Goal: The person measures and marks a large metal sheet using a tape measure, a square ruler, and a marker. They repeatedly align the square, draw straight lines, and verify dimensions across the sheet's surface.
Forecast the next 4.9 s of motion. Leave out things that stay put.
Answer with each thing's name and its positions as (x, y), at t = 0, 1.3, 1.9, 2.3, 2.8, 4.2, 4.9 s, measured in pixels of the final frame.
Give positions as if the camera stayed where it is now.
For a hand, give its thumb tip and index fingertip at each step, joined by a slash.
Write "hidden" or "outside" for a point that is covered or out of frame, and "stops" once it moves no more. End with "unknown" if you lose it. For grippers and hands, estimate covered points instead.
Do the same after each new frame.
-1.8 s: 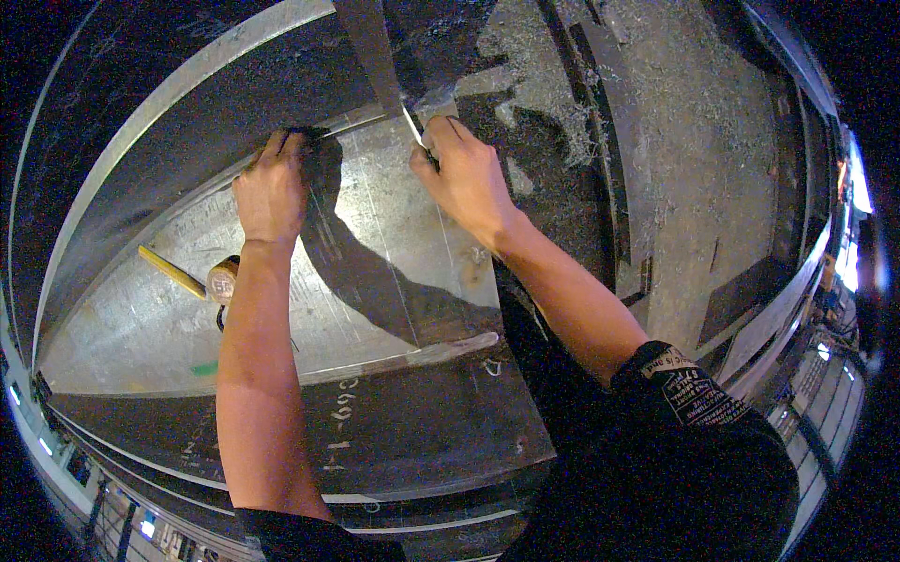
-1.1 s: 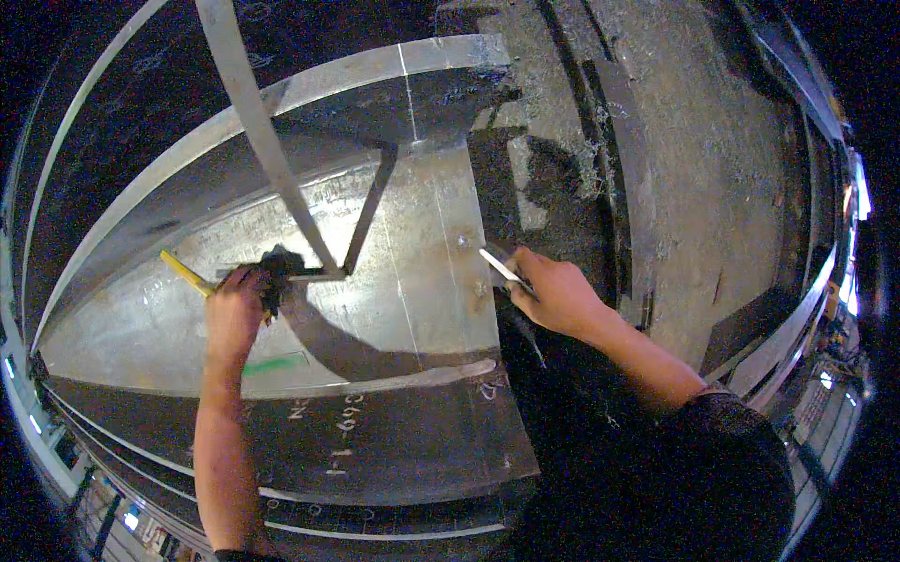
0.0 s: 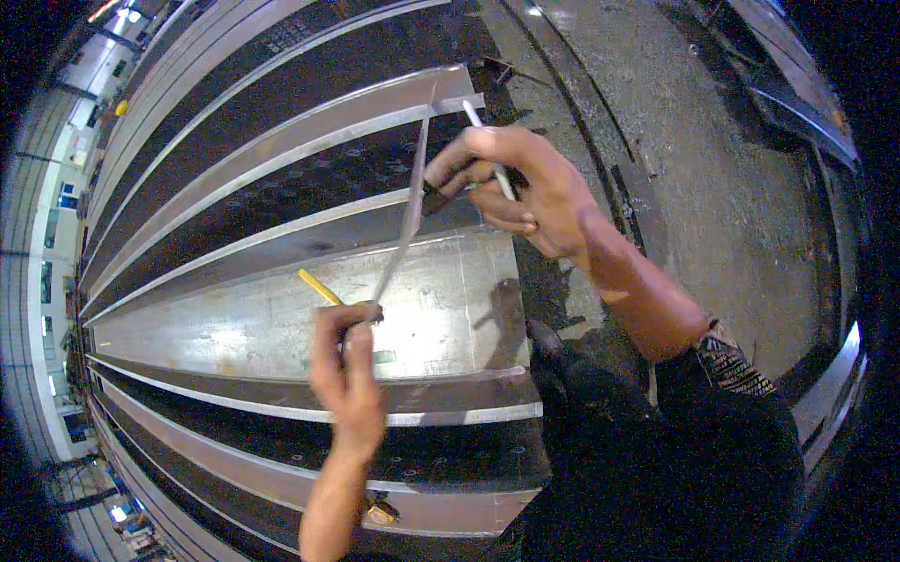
steel L-shaped square ruler: (409, 229) (452, 235) stops
white chalk marker stick: (488, 149) (500, 256) (502, 255) (501, 254) (502, 254) (486, 238) (485, 237)
left hand: (367, 325)/(369, 318) (433, 238)/(431, 241) stops
right hand: (452, 176)/(446, 185) (490, 269)/(497, 266) (490, 268)/(496, 268) (489, 268)/(494, 269) (494, 268)/(501, 265) (488, 252)/(498, 247) (486, 251)/(497, 245)

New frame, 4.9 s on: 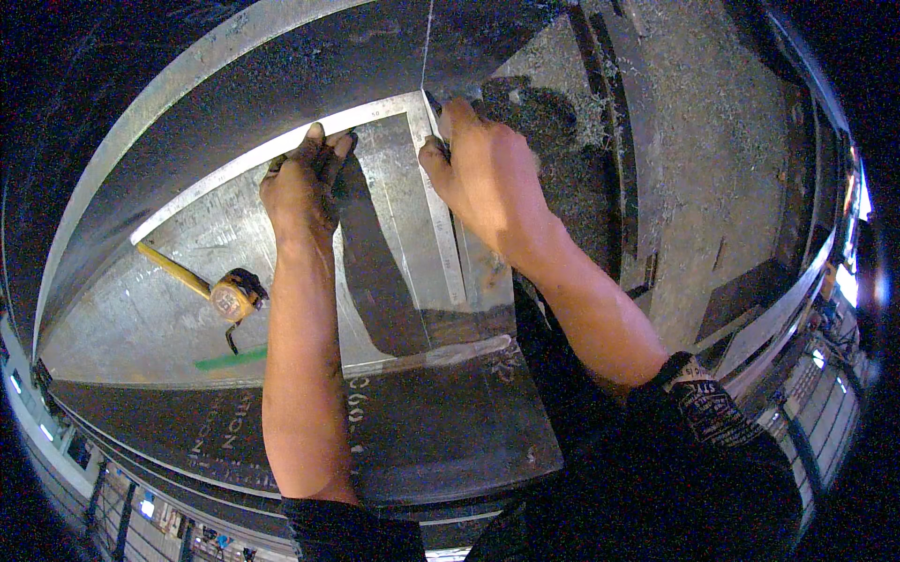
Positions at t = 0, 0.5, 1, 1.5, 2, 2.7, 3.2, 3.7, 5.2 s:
steel L-shaped square ruler: (367, 111) (357, 127) (292, 232) (163, 236) (163, 247) stops
white chalk marker stick: (432, 118) (482, 196) (526, 243) (412, 340) (414, 330) stops
short yellow measuring tape strip: (174, 268) (174, 268) (174, 268) (174, 268) (178, 256) (412, 244) (421, 108) stops
left hand: (319, 131)/(317, 130) (304, 149)/(310, 150) (249, 268)/(258, 263) (171, 280)/(171, 277) (219, 271)/(204, 289) (337, 291)/(339, 271) (356, 154)/(348, 123) (347, 152)/(339, 125) (346, 141)/(343, 125)
right hand: (435, 147)/(455, 132) (489, 218)/(510, 191) (549, 269)/(550, 236) (441, 336)/(425, 323) (436, 328)/(417, 310) (474, 219)/(462, 202) (500, 101)/(500, 80) (499, 103)/(496, 77) (496, 101)/(491, 81)

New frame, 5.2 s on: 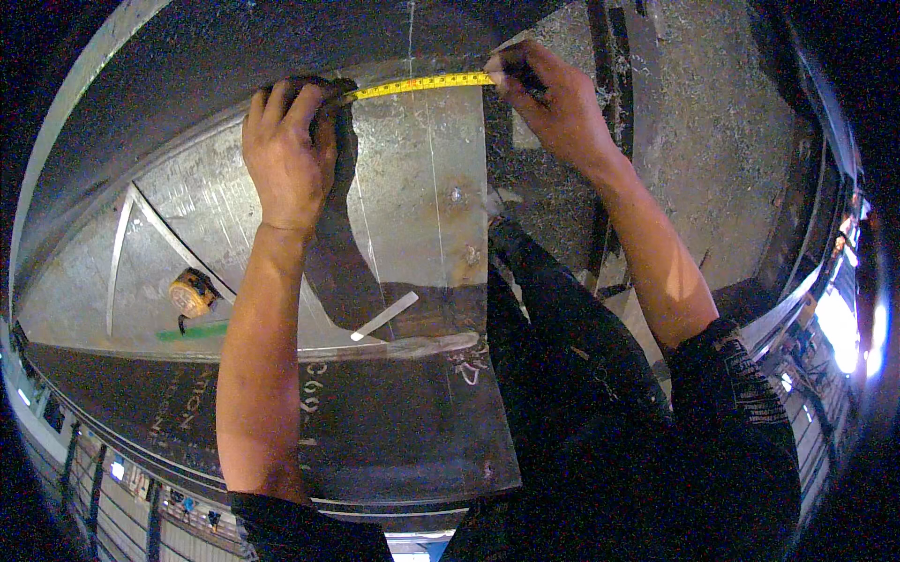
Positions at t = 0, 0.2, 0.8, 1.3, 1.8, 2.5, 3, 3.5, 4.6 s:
white chalk marker stick: (385, 316) (385, 316) (385, 316) (385, 316) (385, 316) (373, 334) (404, 286) (462, 256) (398, 135)
short yellow measuring tape strip: (420, 83) (419, 86) (423, 84) (327, 160) (200, 257) (195, 321) (186, 345) (162, 362) (159, 370)
left hand: (324, 110)/(322, 91) (323, 114)/(324, 91) (326, 110)/(327, 90) (225, 185)/(224, 171) (157, 294)/(157, 289) (147, 333)/(147, 335) (154, 392)/(137, 383) (143, 410)/(142, 403) (141, 405)/(140, 397)
right hand: (503, 81)/(502, 59) (502, 83)/(500, 60) (502, 85)/(502, 60) (503, 125)/(508, 106) (431, 276)/(419, 260) (404, 324)/(387, 310) (436, 282)/(419, 246) (474, 243)/(455, 203) (428, 136)/(412, 88)

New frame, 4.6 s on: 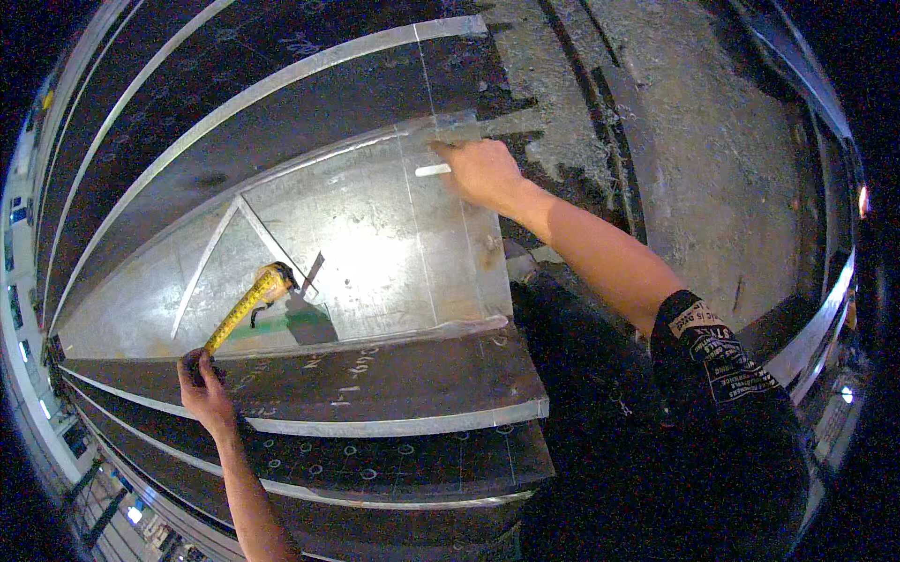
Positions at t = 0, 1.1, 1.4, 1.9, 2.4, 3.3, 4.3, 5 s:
steel L-shaped square ruler: (222, 225) (222, 225) (236, 212) (364, 160) (398, 130) stops
white chalk marker stick: (435, 170) (461, 238) (441, 248) (468, 209) (462, 212) (465, 207) (456, 211) (458, 212)
short yellow measuring tape strip: (233, 319) (296, 289) stops
left hand: (200, 356)/(201, 352) (263, 253)/(252, 269) (290, 234)/(282, 242) (350, 179)/(363, 180) (369, 142)/(364, 142) (375, 140)/(370, 141) stops
right hand: (454, 170)/(440, 140) (475, 242)/(463, 225) (446, 256)/(440, 236) (439, 238)/(445, 239) (452, 230)/(465, 222) stops

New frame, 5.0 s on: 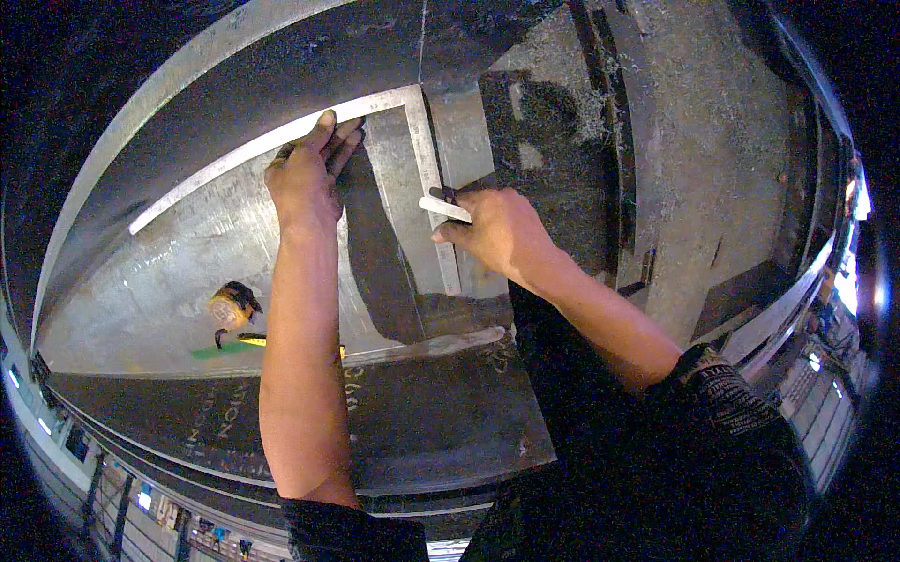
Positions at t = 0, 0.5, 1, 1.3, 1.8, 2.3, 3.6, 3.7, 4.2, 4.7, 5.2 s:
steel L-shaped square ruler: (368, 104) (370, 103) (365, 103) (366, 104) (365, 104) (365, 103) (167, 240) stops
white chalk marker stick: (446, 209) (447, 228) (438, 124) (433, 119) (433, 118) (440, 127) (467, 280) (433, 297) (435, 289) stops
yellow and black tape measure: (233, 305) (233, 305) (233, 305) (233, 305) (233, 305) (233, 305) (233, 305) (229, 308) (323, 367) (545, 236) (562, 184)
left hand: (330, 117)/(325, 116) (332, 115)/(327, 116) (330, 114)/(328, 122) (329, 113)/(327, 121) (329, 113)/(327, 119) (329, 115)/(326, 120) (230, 300)/(213, 287) (247, 316)/(229, 301) (324, 365)/(310, 334) (521, 253)/(502, 208) (552, 165)/(536, 167)
right hand: (440, 236)/(460, 219) (479, 231)/(466, 200) (444, 165)/(465, 140) (437, 158)/(457, 133) (432, 159)/(454, 134) (440, 169)/(460, 142) (501, 292)/(486, 258) (471, 304)/(455, 281) (423, 369)/(382, 323) (531, 255)/(520, 197) (575, 156)/(560, 133)

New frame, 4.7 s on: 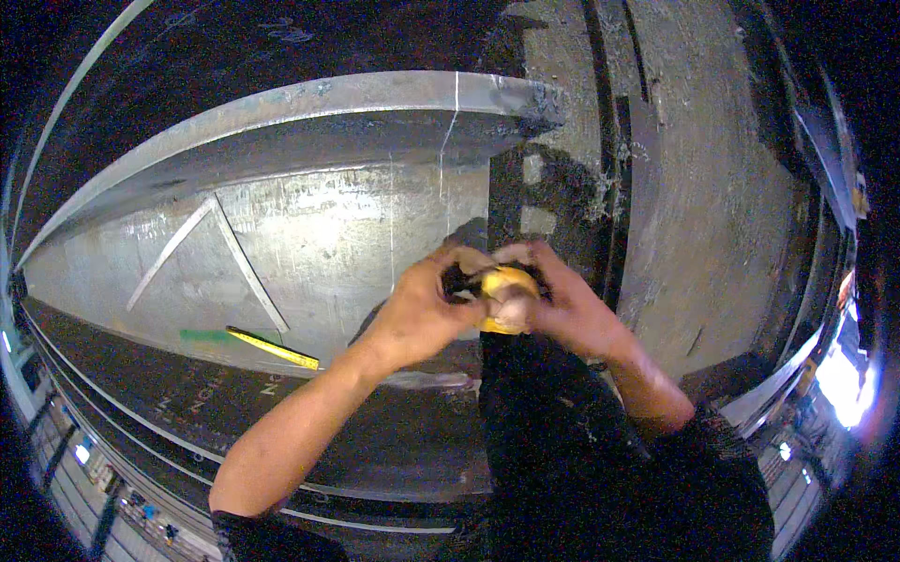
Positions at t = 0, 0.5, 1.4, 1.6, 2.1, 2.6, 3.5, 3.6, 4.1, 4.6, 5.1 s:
yellow and black tape measure: (508, 299) (537, 260) (573, 180) (567, 183) (566, 191) (567, 192) (568, 193) (569, 193) (570, 190) (465, 333) (241, 244)
left hand: (490, 310)/(484, 271) (530, 243)/(520, 241) (384, 183)/(373, 177) (373, 174)/(366, 161) (370, 177)/(363, 161) (370, 175)/(365, 160) (375, 174)/(368, 163) (376, 174)/(369, 163) (371, 174)/(365, 161) (330, 335)/(317, 268) outside
right hand: (496, 313)/(500, 265) (555, 237)/(550, 215) (558, 180)/(563, 159) (560, 177)/(563, 160) (563, 181)/(563, 164) (565, 181)/(563, 164) (562, 182)/(565, 166) (562, 182)/(566, 165) (560, 181)/(563, 168) (454, 351)/(453, 284) (264, 266)/(243, 244)

